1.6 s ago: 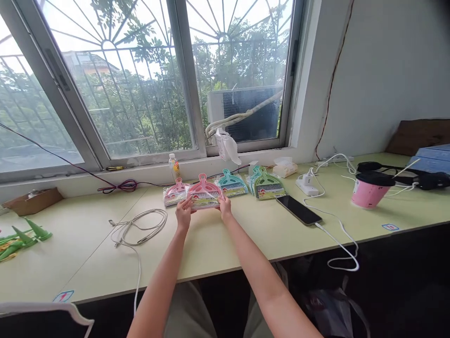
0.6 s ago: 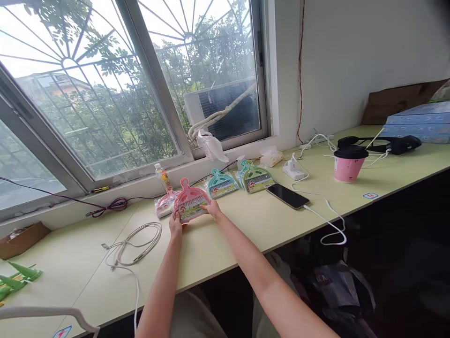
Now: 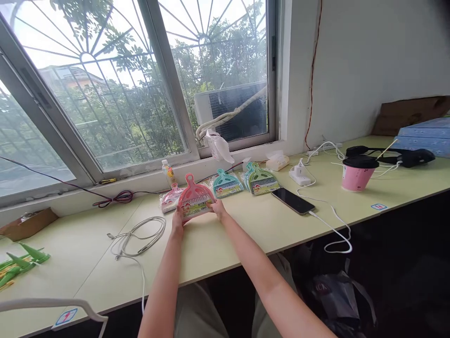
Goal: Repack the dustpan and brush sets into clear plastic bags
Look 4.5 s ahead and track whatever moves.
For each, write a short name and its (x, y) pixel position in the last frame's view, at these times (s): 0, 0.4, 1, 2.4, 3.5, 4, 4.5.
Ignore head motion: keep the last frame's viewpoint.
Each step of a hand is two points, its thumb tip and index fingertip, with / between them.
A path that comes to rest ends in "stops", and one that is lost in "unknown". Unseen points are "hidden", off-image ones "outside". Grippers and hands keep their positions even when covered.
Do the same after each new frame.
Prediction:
bagged pink dustpan and brush set: (195, 200) (197, 198) (195, 203) (176, 198) stops
teal dustpan: (226, 183) (226, 183) (226, 183) (224, 184) (209, 193) (208, 196) (198, 197)
teal hand brush: (226, 184) (226, 184) (226, 184) (225, 185) (210, 193) (208, 196) (199, 198)
colorful paper label card: (229, 190) (229, 190) (229, 190) (226, 192) (214, 200) (211, 206) (202, 207)
clear plastic bag: (226, 185) (226, 185) (226, 185) (225, 186) (210, 194) (209, 198) (199, 199)
left hand: (179, 200)/(186, 201) (193, 205)/(180, 201) (186, 209)/(184, 211) (170, 202)/(163, 196) (187, 208)/(189, 202) (192, 194)/(198, 196) (182, 200)/(188, 200)
right hand: (202, 202)/(205, 200) (204, 202)/(206, 199) (206, 205)/(207, 203) (236, 186)/(234, 178) (224, 188)/(222, 186) (225, 191)/(223, 187) (207, 206)/(209, 213)

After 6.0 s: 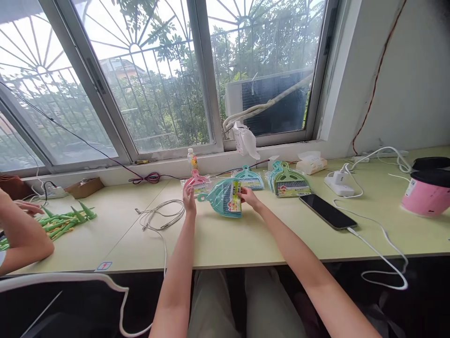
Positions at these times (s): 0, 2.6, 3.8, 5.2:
teal dustpan: (224, 198) (228, 209) (218, 210) (227, 211)
teal hand brush: (226, 198) (229, 211) (263, 207) (264, 197)
colorful paper label card: (236, 197) (294, 189) stops
clear plastic bag: (210, 194) (166, 212) stops
left hand: (195, 187)/(195, 186) (222, 192)/(219, 202) (207, 201)/(206, 203) (218, 204)/(213, 211)
right hand: (233, 193)/(234, 191) (224, 195)/(228, 197) (254, 197)/(255, 196) (259, 188)/(262, 190)

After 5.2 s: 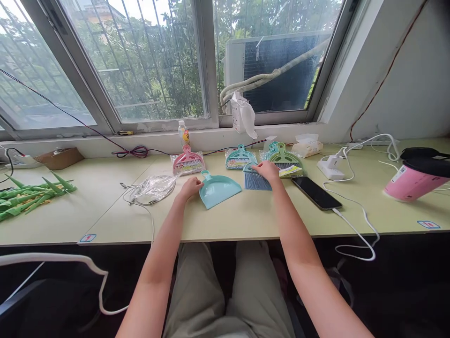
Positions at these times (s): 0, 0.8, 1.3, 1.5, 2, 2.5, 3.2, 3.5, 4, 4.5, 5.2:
teal dustpan: (218, 190) (231, 193) (231, 192) (231, 192) (232, 192) (231, 189) (222, 181) (215, 175) (207, 173) (206, 170) (206, 167)
teal hand brush: (256, 177) (234, 194) (232, 194) (233, 194) (234, 194) (234, 191) (224, 183) (217, 176) (209, 174) (209, 170) (208, 167)
colorful paper label card: (290, 171) (290, 171) (290, 171) (290, 171) (290, 171) (290, 171) (290, 171) (290, 171) (283, 164) (233, 158) (215, 165)
left hand: (209, 182)/(203, 189) (209, 187)/(212, 175) (211, 185)/(214, 178) (211, 185)/(214, 183) (209, 185)/(214, 186) (211, 179)/(213, 172) (220, 181)/(220, 177) (207, 175)/(207, 174) (198, 172)/(198, 173) (209, 177)/(202, 169) (212, 181)/(207, 170)
right hand: (252, 167)/(255, 170) (223, 186)/(227, 185) (221, 185)/(224, 186) (221, 185)/(224, 185) (222, 186)/(224, 185) (222, 182)/(224, 181) (226, 174)/(224, 172) (256, 167)/(259, 158) (266, 169)/(270, 160) (234, 168)/(226, 156) (213, 183)/(209, 171)

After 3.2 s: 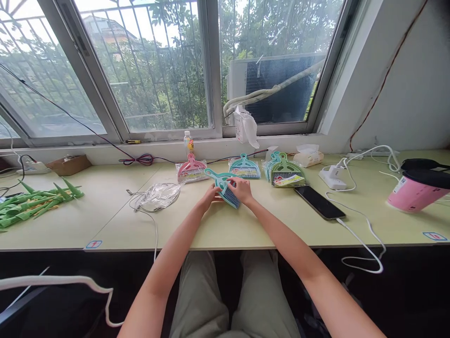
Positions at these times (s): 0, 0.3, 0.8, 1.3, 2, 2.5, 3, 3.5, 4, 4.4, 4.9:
teal dustpan: (226, 190) (219, 183) (212, 182) (211, 178) (211, 176) (213, 177) (216, 177) (218, 181) (219, 180) (220, 180) (226, 174)
teal hand brush: (228, 192) (221, 184) (213, 183) (213, 178) (213, 176) (215, 177) (217, 177) (220, 181) (220, 180) (222, 180) (228, 174)
colorful paper label card: (289, 180) (289, 180) (286, 173) (237, 167) (220, 174) (222, 174) (223, 178) (225, 181) (225, 181) (225, 181) (233, 175)
left hand: (224, 190)/(224, 185) (212, 183)/(211, 182) (203, 180)/(203, 182) (214, 185)/(207, 178) (217, 189)/(212, 178) (218, 185)/(213, 178) (220, 188)/(215, 181) (222, 192)/(218, 184) (222, 193)/(218, 184) (223, 193)/(218, 185) (201, 178)/(201, 178)
right hand: (230, 182)/(228, 181) (260, 177)/(262, 167) (269, 178)/(273, 169) (238, 177)/(230, 165) (218, 191)/(214, 180) (219, 189)/(215, 178) (227, 179)/(228, 174) (228, 183)/(228, 183) (228, 183)/(228, 183) (228, 181)/(228, 183) (235, 177)/(235, 178)

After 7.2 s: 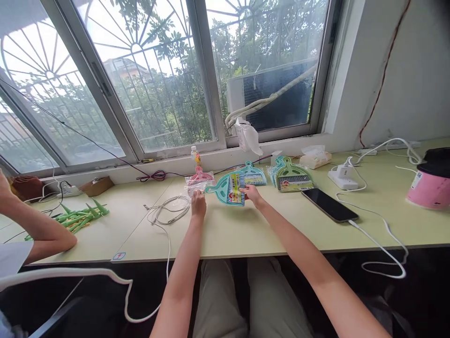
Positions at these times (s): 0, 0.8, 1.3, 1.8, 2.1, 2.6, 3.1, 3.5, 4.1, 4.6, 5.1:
clear plastic bag: (198, 188) (206, 180) (208, 182) (211, 183) (216, 184) (223, 182) (227, 182) (227, 183) (232, 185) (228, 182) (232, 181)
left hand: (199, 199)/(206, 198) (203, 190)/(195, 182) (197, 185)/(193, 184) (203, 186)/(200, 185) (198, 184)/(199, 183) (212, 186)/(213, 180) (228, 192)/(228, 187) (231, 196)/(227, 191) (230, 200)/(226, 190) (227, 197)/(223, 189) (233, 197)/(237, 194)
right hand: (239, 190)/(238, 189) (234, 187)/(234, 187) (234, 186)/(235, 186) (236, 187)/(236, 186) (235, 187)/(236, 186) (234, 185)/(235, 185) (235, 187)/(235, 187) (236, 189)/(236, 189) (245, 182)/(245, 184) (233, 190)/(236, 185) (236, 188)/(241, 186)

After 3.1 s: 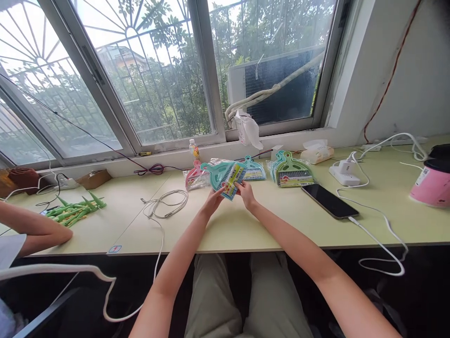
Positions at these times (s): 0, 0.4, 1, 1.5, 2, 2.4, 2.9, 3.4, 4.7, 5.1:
left hand: (225, 186)/(226, 181) (228, 190)/(224, 185) (227, 195)/(224, 184) (224, 191)/(220, 183) (230, 192)/(234, 188) (226, 186)/(226, 183) (232, 191)/(228, 182) (225, 186)/(221, 181) (226, 189)/(221, 179) (225, 189)/(219, 178)
right hand: (233, 181)/(233, 181) (234, 183)/(234, 183) (244, 177)/(243, 178) (231, 184)/(233, 179) (234, 182)/(239, 180) (234, 184)/(239, 180) (236, 183)/(240, 180) (232, 185)/(238, 181) stops

